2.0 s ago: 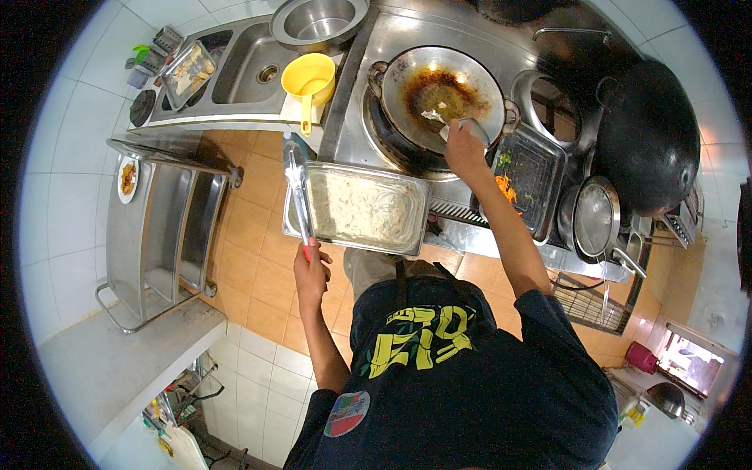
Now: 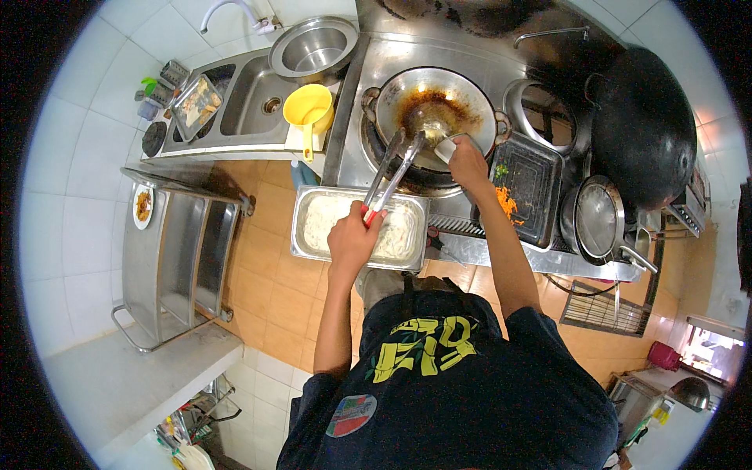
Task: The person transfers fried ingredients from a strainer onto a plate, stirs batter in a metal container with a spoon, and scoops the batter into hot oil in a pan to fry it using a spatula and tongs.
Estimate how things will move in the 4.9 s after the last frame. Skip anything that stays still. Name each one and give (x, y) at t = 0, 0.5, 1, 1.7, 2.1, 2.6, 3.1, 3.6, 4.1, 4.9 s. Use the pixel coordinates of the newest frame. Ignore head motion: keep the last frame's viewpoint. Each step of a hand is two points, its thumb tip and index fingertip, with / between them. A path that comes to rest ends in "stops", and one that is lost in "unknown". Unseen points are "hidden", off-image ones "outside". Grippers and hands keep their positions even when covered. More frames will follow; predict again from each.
metal tongs with red handle: (391, 179) (409, 155) (417, 150) (411, 147) (404, 141) (399, 136) (404, 136) (410, 132) (412, 134) (398, 131)
metal batter spoon: (437, 134) (442, 128) (446, 125) (446, 127) (453, 128) (450, 129) (447, 128) (447, 130) (452, 127) (446, 124)
left hand: (383, 213)/(364, 217) (399, 184)/(377, 184) (408, 179)/(386, 182) (403, 174)/(381, 179) (396, 168)/(373, 170) (385, 166)/(364, 162) (391, 164)/(371, 159) (397, 161)/(376, 158) (398, 161)/(378, 160) (388, 154)/(371, 166)

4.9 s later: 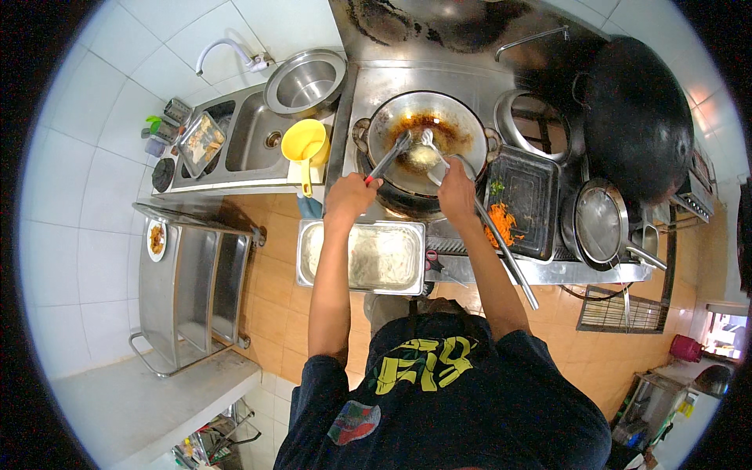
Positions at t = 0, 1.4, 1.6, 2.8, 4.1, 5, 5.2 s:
metal tongs with red handle: (388, 159) (332, 211) (336, 213) (334, 217) (340, 213) stops
metal batter spoon: (434, 147) (398, 266) (400, 271) stops
long metal spatula: (491, 226) (491, 226) (491, 226) (495, 209) (470, 189) (477, 180) (475, 182)
left hand: (380, 182)/(366, 195) (322, 246)/(319, 256) (323, 249)/(320, 258) (327, 253)/(326, 262) (332, 250)/(329, 258) stops
right hand: (447, 177)/(446, 161) (426, 275)/(425, 272) (424, 284)/(428, 278) (518, 259)/(524, 250) (491, 213)/(486, 196) (495, 210)/(494, 192) (492, 215)/(492, 196)

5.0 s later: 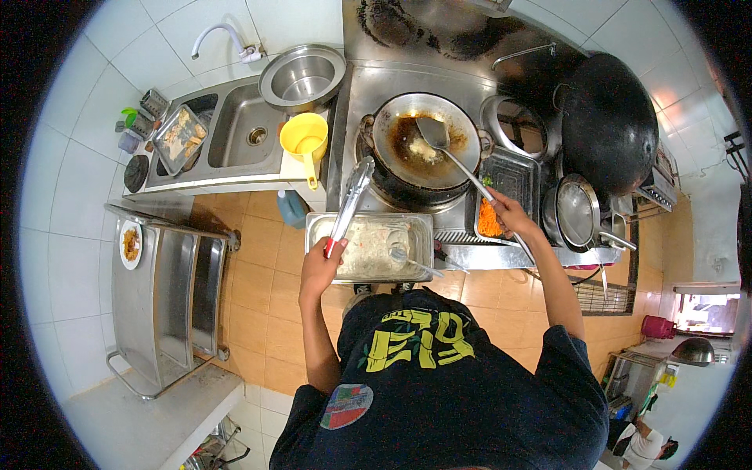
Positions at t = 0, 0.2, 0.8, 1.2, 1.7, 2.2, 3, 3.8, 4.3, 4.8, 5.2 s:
metal tongs with red handle: (349, 206) (348, 207) (363, 197) (407, 150) (405, 150) (402, 150) (397, 148) (385, 155) stops
long metal spatula: (470, 177) (469, 179) (467, 187) (472, 191) (473, 195) (472, 193) (479, 193) (483, 176) (484, 177) (479, 181) (469, 189)
left hand: (344, 241)/(339, 252) (343, 242)/(338, 253) (357, 229)/(345, 237) (394, 176)/(376, 180) (394, 174)/(376, 179) (392, 174)/(374, 180) (388, 171)/(369, 176) (375, 182)/(357, 189) (378, 183)/(360, 187) stops
right hand: (491, 203)/(487, 188) (489, 207)/(486, 191) (489, 215)/(483, 202) (488, 220)/(483, 204) (488, 221)/(483, 205) (489, 223)/(486, 205) (492, 223)/(492, 201) (501, 211)/(496, 187) (501, 213)/(498, 189) (496, 212)/(493, 193) (489, 213)/(483, 196)

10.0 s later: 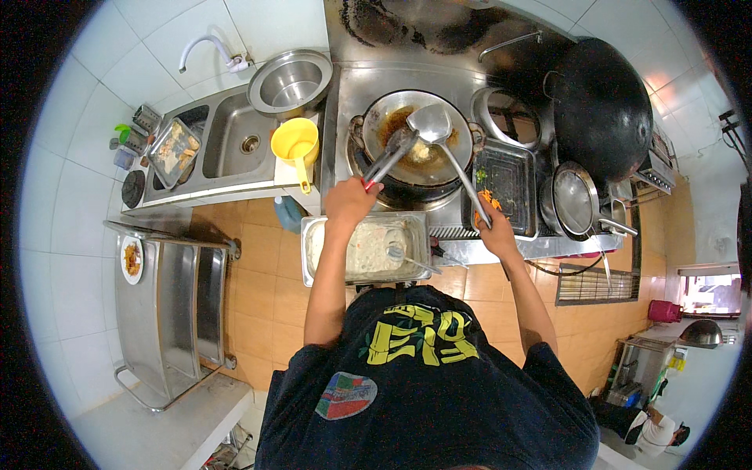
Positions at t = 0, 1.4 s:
metal tongs with red handle: (389, 159) (375, 165)
long metal spatula: (464, 180) (475, 167)
left hand: (380, 186)/(363, 192) (367, 193)/(348, 198)

